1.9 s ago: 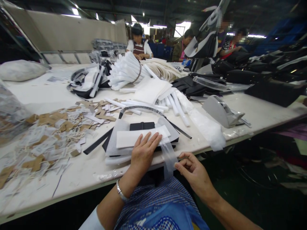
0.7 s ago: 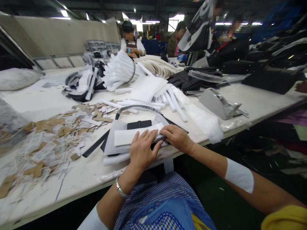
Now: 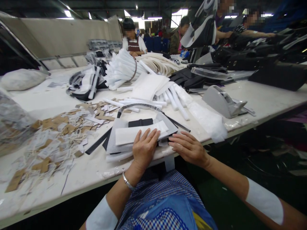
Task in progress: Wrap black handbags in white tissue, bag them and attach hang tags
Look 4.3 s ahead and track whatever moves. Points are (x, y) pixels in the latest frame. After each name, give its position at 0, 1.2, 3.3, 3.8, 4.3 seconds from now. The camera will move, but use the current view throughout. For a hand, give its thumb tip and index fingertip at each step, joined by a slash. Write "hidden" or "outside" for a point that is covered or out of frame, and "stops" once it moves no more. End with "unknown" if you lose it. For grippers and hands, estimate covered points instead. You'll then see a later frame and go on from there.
white tissue strip: (169, 159) (172, 167) (164, 128) stops
piece of clear tape: hidden hidden (231, 95) (240, 102) (251, 110)
left hand: (157, 140)/(161, 132) (157, 140)/(161, 132) (150, 140)/(160, 132) stops
right hand: (178, 148)/(170, 145) (176, 158)/(165, 158) (228, 92)/(230, 96) unknown

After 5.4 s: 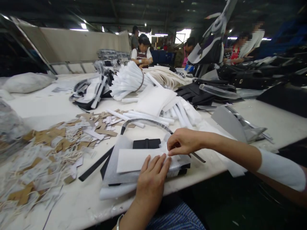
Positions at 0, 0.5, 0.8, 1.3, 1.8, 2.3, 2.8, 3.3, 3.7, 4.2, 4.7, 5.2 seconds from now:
black handbag with white padding: (145, 158) (145, 158) (145, 158) (145, 158) (145, 158) (145, 158) (145, 158) (145, 158) (147, 156) (150, 154) (147, 151) (147, 145)
white tissue strip: (172, 157) (170, 155) (170, 156) (168, 156) (170, 156) (170, 158) (172, 159) (170, 161) (170, 157) (170, 156) (164, 147) (163, 138)
left hand: (165, 169)/(171, 158) (165, 170)/(169, 158) (166, 170)/(170, 159) (166, 171)/(169, 158) (167, 175)/(171, 160) (165, 171)/(170, 159) (162, 171)/(170, 160) (164, 174)/(169, 162) (128, 174)/(139, 160) (129, 170)/(139, 159) (125, 170)/(129, 156) (131, 170)/(132, 155)
right hand: (170, 154)/(172, 155) (166, 150)/(165, 150) (165, 152)/(166, 146) (164, 148)/(162, 140) (159, 142)/(157, 138) (160, 149)/(157, 144) (162, 149)/(158, 143) (169, 181)/(162, 156) (170, 172)/(161, 155) (162, 195)/(161, 184) (161, 178)/(158, 171) (149, 163)/(145, 164)

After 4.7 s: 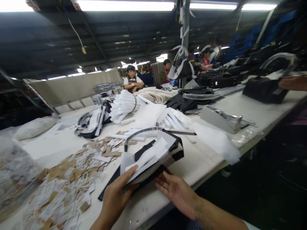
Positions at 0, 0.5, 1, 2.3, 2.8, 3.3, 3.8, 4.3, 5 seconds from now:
black handbag with white padding: (151, 160) (150, 155) (150, 152) (147, 150) (148, 146) (158, 152) (159, 163) (167, 168) (166, 170)
white tissue strip: (164, 152) (162, 144) (164, 141) (158, 138) (160, 137) (172, 145) hidden hidden hidden
white tissue strip: hidden hidden hidden (182, 198) (178, 210) (165, 217) (168, 215) (150, 161) (145, 157)
left hand: (135, 180)/(136, 167) (141, 181)/(139, 165) (136, 177)/(140, 161) (135, 174)/(132, 158) (134, 169)/(134, 154) (142, 175)/(147, 162) (151, 182)/(158, 171) (164, 191)/(170, 179) (164, 191)/(168, 177)
right hand: (165, 176)/(163, 173) (153, 166)/(151, 169) (200, 138)/(194, 134) (171, 178)/(165, 160) (152, 167)/(146, 163) (164, 200)/(153, 203) (141, 148)/(148, 150) (140, 151)/(145, 151) (150, 164)/(147, 167)

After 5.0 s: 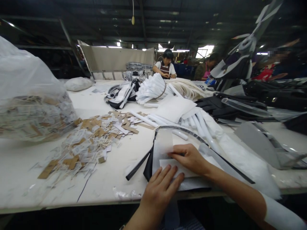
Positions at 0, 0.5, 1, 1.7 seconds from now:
white tissue strip: (165, 146) (166, 172) (167, 176) (171, 199)
left hand: (175, 185)/(184, 175) (176, 188)/(184, 177) (171, 189)/(179, 181) (163, 184)/(171, 176)
right hand: (168, 154)/(164, 155) (174, 171)/(165, 171) (173, 177)/(166, 176) (181, 194)/(171, 195)

